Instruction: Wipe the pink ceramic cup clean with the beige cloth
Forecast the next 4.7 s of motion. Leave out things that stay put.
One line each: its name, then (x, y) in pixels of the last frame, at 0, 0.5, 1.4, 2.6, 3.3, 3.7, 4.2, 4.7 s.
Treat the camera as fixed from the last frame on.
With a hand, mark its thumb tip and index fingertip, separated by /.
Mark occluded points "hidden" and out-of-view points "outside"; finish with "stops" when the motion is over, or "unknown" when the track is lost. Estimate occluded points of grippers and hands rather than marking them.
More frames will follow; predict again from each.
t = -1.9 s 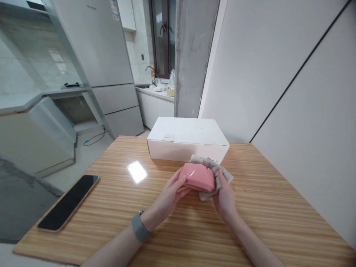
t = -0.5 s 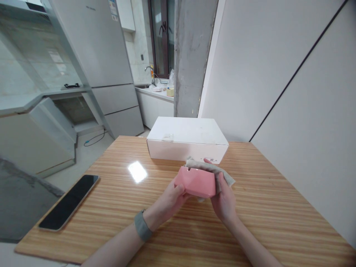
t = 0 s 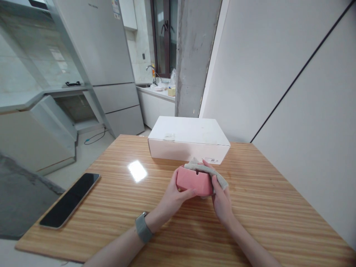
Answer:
beige cloth: (212, 174) (218, 173) (213, 181) (212, 168) (215, 176) (214, 180) (214, 178) (213, 181)
left hand: (197, 188)/(188, 166) (190, 182)/(194, 169) (186, 174)/(198, 171) (189, 181)/(190, 166) (181, 169)/(192, 172) (184, 171)/(195, 172) (182, 169)/(193, 175) (187, 176)/(197, 175)
right hand: (213, 173)/(206, 162) (220, 168)/(209, 161) (218, 168)/(205, 165) (217, 169)/(207, 169) (218, 169)/(212, 165) (216, 168)/(207, 165) (215, 171)/(208, 164) (214, 168)/(202, 166)

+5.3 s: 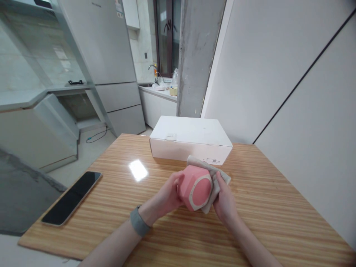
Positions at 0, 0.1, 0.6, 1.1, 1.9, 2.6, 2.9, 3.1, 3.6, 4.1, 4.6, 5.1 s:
pink ceramic cup: (196, 188) (196, 188) (194, 192) (197, 195) (194, 187) (196, 185) (194, 184) (198, 182) (197, 183) (194, 180) (196, 179) (189, 173)
beige cloth: (214, 180) (215, 180) (206, 176) (208, 172) (204, 170) (209, 171) (207, 175) (213, 172) (212, 174) (208, 175) (213, 178) (207, 181)
left hand: (184, 172)/(199, 178) (185, 174)/(198, 178) (189, 177)/(199, 179) (194, 186)/(198, 178) (196, 187)/(192, 172) (200, 197)/(190, 167) (193, 185)/(185, 165) (202, 200)/(187, 163) (202, 199)/(186, 162) (196, 190)/(183, 161) (201, 197)/(185, 162) (191, 181)/(181, 162)
right hand: (216, 170)/(208, 168) (216, 170)/(209, 169) (210, 183)/(203, 166) (213, 172)/(204, 162) (207, 173)/(201, 161) (211, 176)/(204, 164) (208, 179)/(202, 165) (215, 172)/(205, 162) (213, 175)/(205, 163) (209, 178)/(204, 165) (214, 175)/(205, 164) (207, 180)/(201, 167)

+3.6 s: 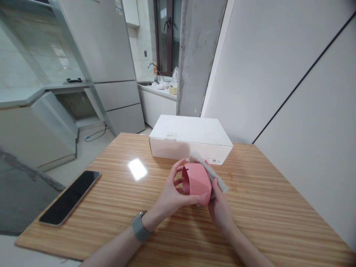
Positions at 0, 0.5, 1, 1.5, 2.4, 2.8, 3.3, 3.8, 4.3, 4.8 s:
pink ceramic cup: (197, 183) (194, 180) (197, 179) (189, 173) stops
beige cloth: (212, 174) (209, 175) (213, 178) (207, 181) (204, 183) (207, 182) (203, 182) (208, 183) (203, 183) (206, 182)
left hand: (202, 199)/(186, 162) (196, 191)/(183, 160) (201, 197)/(185, 161) (191, 181)/(181, 161) (187, 176)/(178, 158) (195, 187)/(179, 158) (183, 172)/(175, 157) (195, 188)/(179, 159) (182, 170)/(184, 164) (193, 183)/(182, 164)
right hand: (213, 175)/(205, 163) (210, 178)/(204, 165) (215, 174)/(205, 163) (208, 180)/(201, 167) (204, 187)/(198, 171) (211, 181)/(201, 168) (203, 187)/(197, 171) (211, 180)/(202, 166) (204, 189)/(197, 172) (208, 181)/(201, 168)

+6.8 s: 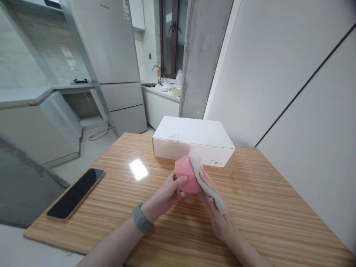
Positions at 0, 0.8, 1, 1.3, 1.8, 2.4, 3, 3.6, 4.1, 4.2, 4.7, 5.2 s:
pink ceramic cup: (187, 175) (196, 180) (196, 184) (193, 178) (190, 175) (188, 174) (191, 184) (195, 183) (197, 182) (196, 182) (191, 179) (198, 187)
beige cloth: (206, 188) (213, 181) (214, 181) (211, 181) (209, 187) (210, 187) (212, 178) (214, 176) (218, 178) (217, 178) (210, 178) (214, 175)
left hand: (188, 177)/(192, 165) (202, 200)/(187, 159) (203, 205)/(188, 160) (201, 195)/(184, 160) (200, 194)/(179, 157) (198, 191)/(173, 152) (190, 178)/(182, 162) (193, 185)/(184, 163) (190, 184)/(192, 164) (191, 183)/(189, 163) (193, 181)/(185, 159) (194, 189)/(195, 169)
right hand: (208, 196)/(200, 176) (217, 171)/(201, 168) (214, 172)/(198, 168) (213, 175)/(199, 170) (214, 174)/(201, 171) (217, 170)/(207, 167) (213, 176)/(201, 169) (215, 176)/(205, 170) (221, 176)/(210, 166) (219, 176)/(208, 167) (212, 179)/(204, 169) (222, 175)/(208, 171)

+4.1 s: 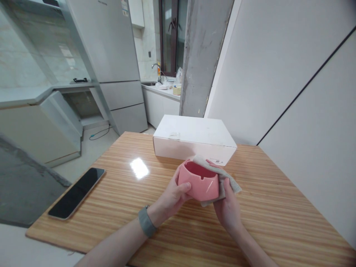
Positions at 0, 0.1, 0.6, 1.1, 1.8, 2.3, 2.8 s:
pink ceramic cup: (199, 181) (197, 181) (192, 178) (200, 187) (184, 169) (188, 168) (189, 170)
beige cloth: (220, 177) (218, 177) (212, 177) (216, 174) (205, 179) (205, 188) (204, 194)
left hand: (192, 183)/(193, 163) (193, 183)/(190, 162) (195, 180)/(186, 158) (196, 188)/(196, 168) (199, 182)/(177, 156) (188, 172)/(179, 163) (196, 186)/(180, 155)
right hand: (223, 175)/(211, 165) (221, 175)/(210, 166) (214, 178)/(205, 168) (224, 174)/(209, 170) (210, 183)/(200, 169) (217, 172)/(207, 166) (213, 173)/(202, 168)

